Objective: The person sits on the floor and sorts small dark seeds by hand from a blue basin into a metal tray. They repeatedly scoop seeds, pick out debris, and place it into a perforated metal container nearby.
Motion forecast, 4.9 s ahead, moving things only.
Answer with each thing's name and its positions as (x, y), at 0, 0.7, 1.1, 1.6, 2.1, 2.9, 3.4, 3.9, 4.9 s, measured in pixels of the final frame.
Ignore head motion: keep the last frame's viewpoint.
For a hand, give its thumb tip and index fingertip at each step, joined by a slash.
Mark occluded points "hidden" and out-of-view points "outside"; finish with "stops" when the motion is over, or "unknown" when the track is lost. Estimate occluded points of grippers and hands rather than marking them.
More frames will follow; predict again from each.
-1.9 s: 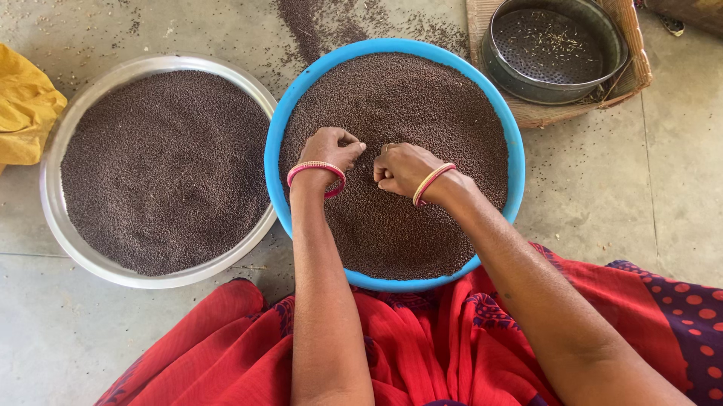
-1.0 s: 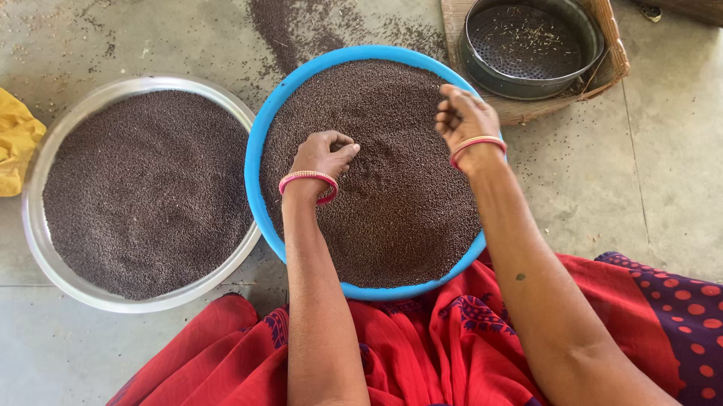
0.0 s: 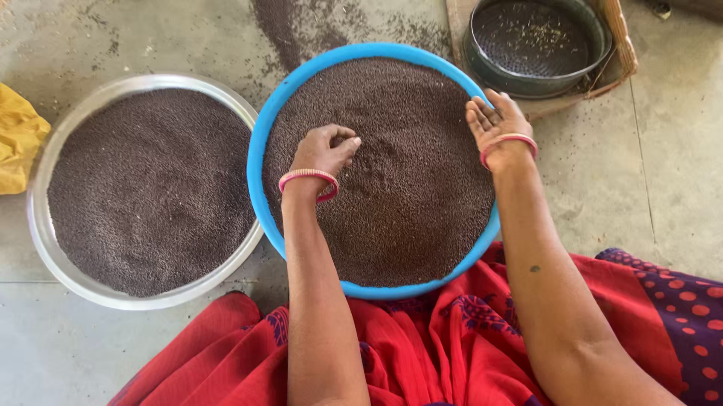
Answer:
left hand: (358, 141)/(354, 139) (338, 140)/(334, 138) (340, 141)/(335, 140) (341, 141)/(338, 140) (342, 143)/(339, 143) (333, 130)/(331, 126) (351, 132)/(346, 128) (356, 133)/(351, 131) (318, 90)/(374, 67)
right hand: (506, 91)/(489, 95) (349, 178)/(352, 171) (356, 160)/(360, 158) (360, 154)/(360, 153) (387, 119)/(377, 126) (381, 138)/(375, 131) (400, 147)/(396, 142) (388, 167)/(385, 162) (377, 141)/(376, 134)

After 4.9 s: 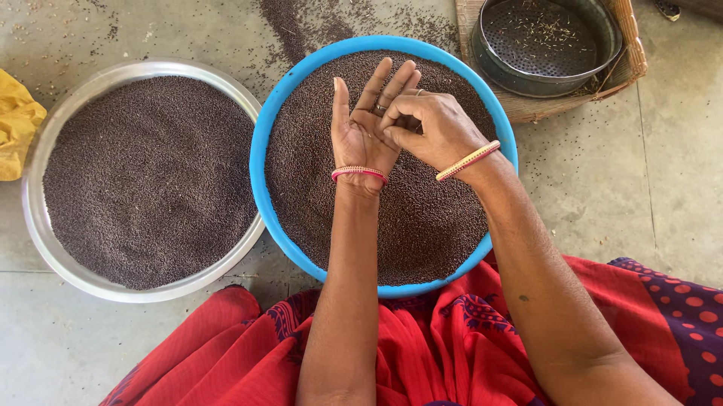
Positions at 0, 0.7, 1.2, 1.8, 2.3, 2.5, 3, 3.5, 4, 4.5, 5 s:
left hand: (331, 82)/(390, 61) (364, 79)/(398, 77) (369, 84)/(380, 85) (386, 109)/(398, 119) (394, 103)/(407, 107) (351, 93)/(388, 92) (315, 99)/(391, 68) (334, 78)/(396, 71) (362, 103)/(384, 124) (365, 110)/(382, 127) (366, 111)/(383, 129)
right hand: (390, 137)/(389, 130) (381, 144)/(380, 130) (501, 76)/(494, 84) (474, 93)/(472, 82) (454, 85)/(450, 78) (443, 94)/(438, 84) (410, 122)/(403, 114) (450, 102)/(447, 91) (427, 128)/(421, 121) (422, 128)/(415, 124) (412, 127)/(414, 127)

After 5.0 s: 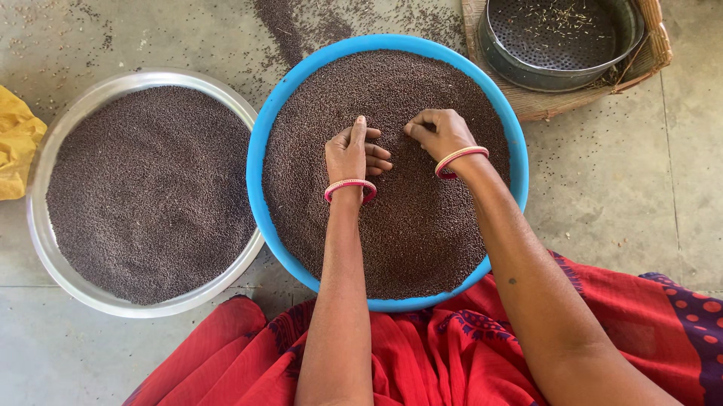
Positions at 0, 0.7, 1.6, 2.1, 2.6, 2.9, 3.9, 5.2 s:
left hand: (359, 118)/(378, 134) (357, 119)/(375, 135) (354, 123)/(370, 143) (316, 123)/(334, 137) (320, 130)/(336, 144) (320, 130)/(336, 144) (285, 111)/(346, 79) (355, 98)/(387, 95)
right hand: (408, 130)/(410, 130) (425, 112)/(420, 116) (405, 124)/(395, 119) (395, 133)/(386, 127) (363, 163)/(359, 152) (360, 162)/(363, 155) (354, 145)/(350, 137) (557, 22)/(562, 32)

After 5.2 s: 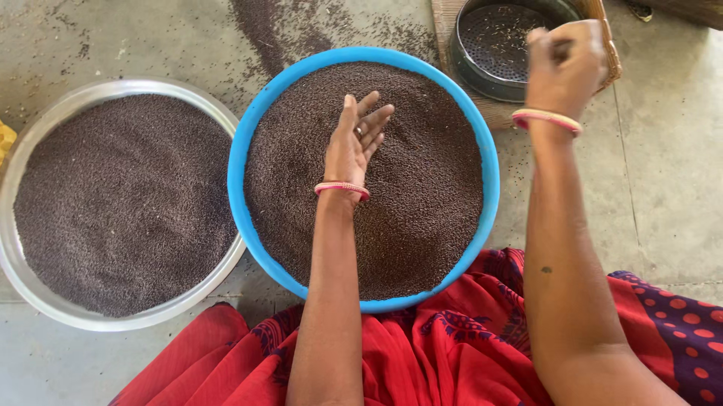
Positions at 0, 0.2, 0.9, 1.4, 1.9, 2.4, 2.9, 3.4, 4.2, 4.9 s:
left hand: (347, 97)/(377, 95) (350, 96)/(373, 94) (350, 98)/(368, 94) (313, 107)/(368, 84) (291, 102)/(364, 68) (286, 105)/(350, 70) (286, 108)/(348, 72) (285, 108)/(346, 72) (298, 107)/(356, 79) (310, 105)/(357, 83)
right hand: (540, 26)/(545, 36) (518, 68)/(509, 68) (447, 129)/(445, 121) (377, 134)/(371, 120) (363, 147)/(358, 139) (363, 157)/(358, 151) (365, 158)/(368, 149) (360, 163)/(355, 152) (384, 133)/(394, 135) (474, 108)/(470, 104)

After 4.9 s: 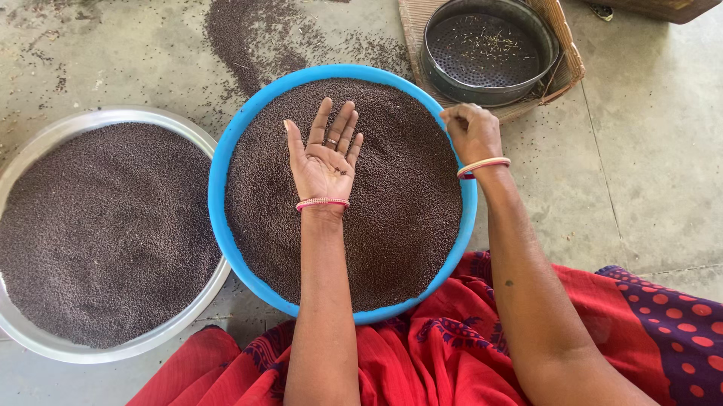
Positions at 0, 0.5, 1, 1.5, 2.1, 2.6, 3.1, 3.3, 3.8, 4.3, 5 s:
left hand: (284, 125)/(330, 100) (282, 125)/(324, 102) (282, 126)/(324, 105) (273, 126)/(313, 104) (239, 132)/(278, 106) (248, 130)/(286, 105) (254, 128)/(291, 105) (260, 128)/(297, 106) (272, 131)/(306, 113) stops
right hand: (447, 116)/(443, 112) (443, 138)/(440, 131) (441, 133)/(441, 131) (423, 147)/(412, 134) (404, 142)/(398, 134) (398, 148)/(394, 141) (400, 150)/(400, 149) (430, 107)/(426, 108) (404, 146)/(401, 146) (405, 149)/(399, 149) (399, 152)/(400, 149)

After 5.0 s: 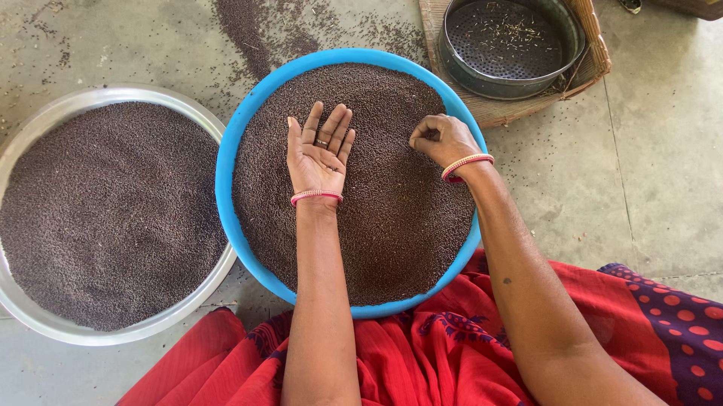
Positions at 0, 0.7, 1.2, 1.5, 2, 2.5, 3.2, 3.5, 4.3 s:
right hand: (413, 144)/(414, 140) (507, 76)/(501, 78) (405, 177)/(400, 181) (400, 182)/(400, 186) (407, 173)/(403, 181) (392, 166)/(389, 164) (378, 181)/(375, 175) (376, 183)/(374, 177) (382, 173)/(379, 180)

